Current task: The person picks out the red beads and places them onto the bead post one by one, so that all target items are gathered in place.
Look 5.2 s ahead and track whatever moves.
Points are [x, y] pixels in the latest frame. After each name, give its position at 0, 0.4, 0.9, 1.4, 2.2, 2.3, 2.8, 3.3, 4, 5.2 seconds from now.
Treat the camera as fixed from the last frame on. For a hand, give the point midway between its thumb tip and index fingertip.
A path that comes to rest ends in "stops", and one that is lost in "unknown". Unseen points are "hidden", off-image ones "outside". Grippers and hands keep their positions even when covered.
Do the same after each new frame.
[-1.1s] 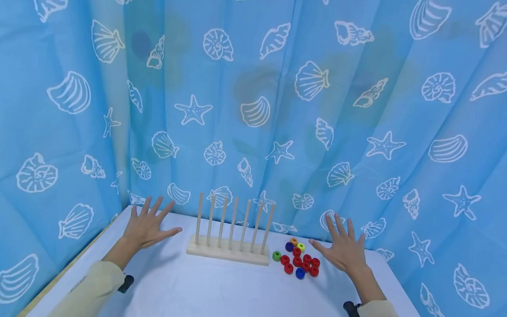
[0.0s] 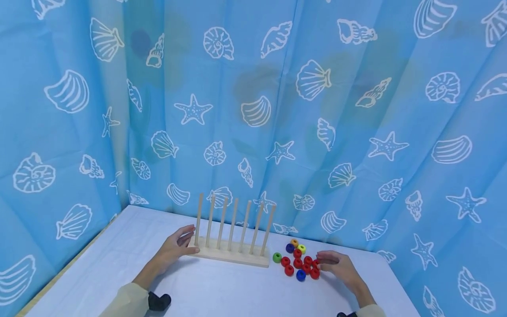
red bead: [316, 264] [317, 264] [317, 263] [322, 255] [315, 228] [313, 225] [299, 211] [282, 201] [275, 202] [269, 223]
right hand: [318, 254] [319, 256] [317, 257] [322, 250] [317, 225] [315, 222] [302, 209] [286, 200] [279, 201] [274, 220]

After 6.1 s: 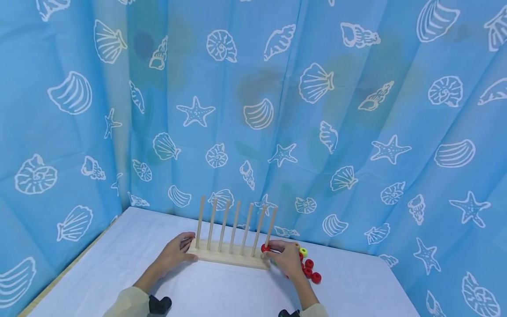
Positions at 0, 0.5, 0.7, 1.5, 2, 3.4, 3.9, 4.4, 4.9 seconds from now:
red bead: [309, 263] [309, 263] [309, 263] [309, 263] [309, 263] [309, 263] [309, 262] [310, 259] [311, 245]
right hand: [269, 243] [267, 247] [267, 248] [272, 243] [303, 246] [311, 256] [310, 257] [311, 254] [313, 240]

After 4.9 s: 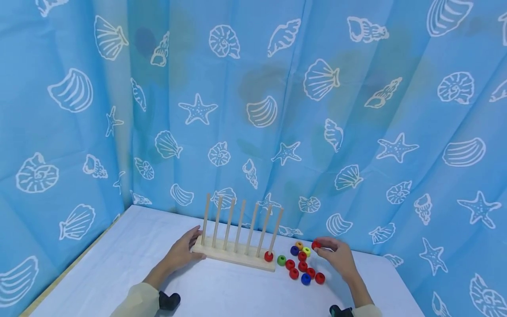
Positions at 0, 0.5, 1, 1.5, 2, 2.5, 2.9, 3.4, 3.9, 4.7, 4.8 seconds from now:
red bead: [315, 246] [313, 234] [308, 224] [297, 208] [287, 206] [284, 207] [284, 207] [281, 217] [276, 229] [272, 244] [271, 246]
right hand: [317, 240] [313, 231] [309, 221] [299, 207] [290, 205] [288, 206] [286, 206] [284, 214] [279, 226] [275, 239] [274, 240]

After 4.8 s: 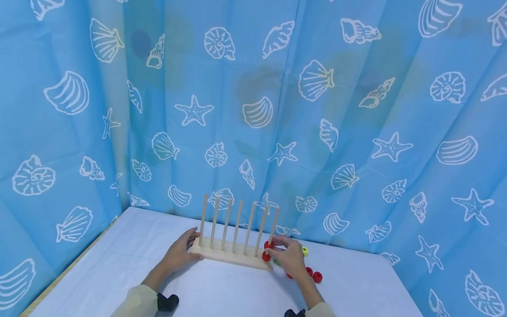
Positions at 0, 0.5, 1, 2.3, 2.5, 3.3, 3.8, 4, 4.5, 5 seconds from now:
red bead: [299, 256] [299, 256] [299, 256] [299, 256] [299, 256] [299, 256] [299, 255] [299, 255] [299, 255] [299, 244]
right hand: [271, 240] [270, 244] [269, 245] [285, 239] [292, 240] [300, 247] [302, 251] [301, 251] [301, 251] [301, 241]

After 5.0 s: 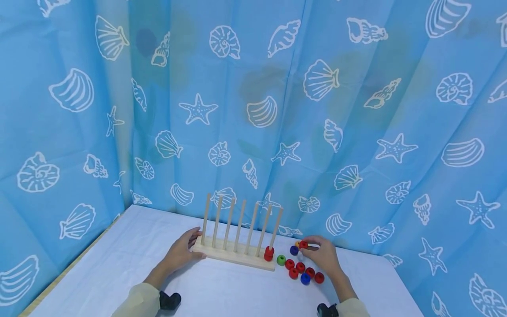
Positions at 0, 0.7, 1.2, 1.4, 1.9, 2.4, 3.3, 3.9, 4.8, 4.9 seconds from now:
red bead: [303, 245] [301, 231] [302, 214] [301, 211] [293, 206] [286, 205] [282, 210] [278, 224] [271, 242] [271, 243]
right hand: [304, 241] [302, 227] [303, 213] [302, 209] [295, 204] [288, 203] [284, 208] [281, 221] [274, 238] [274, 238]

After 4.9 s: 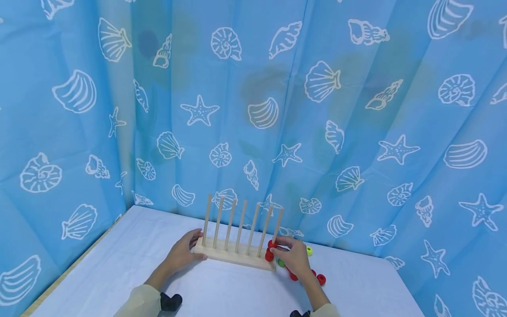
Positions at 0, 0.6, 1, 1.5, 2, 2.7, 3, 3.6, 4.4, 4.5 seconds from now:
right hand: [275, 240] [275, 242] [275, 242] [284, 241] [307, 247] [320, 268] [321, 270] [321, 272] [322, 267] [321, 264]

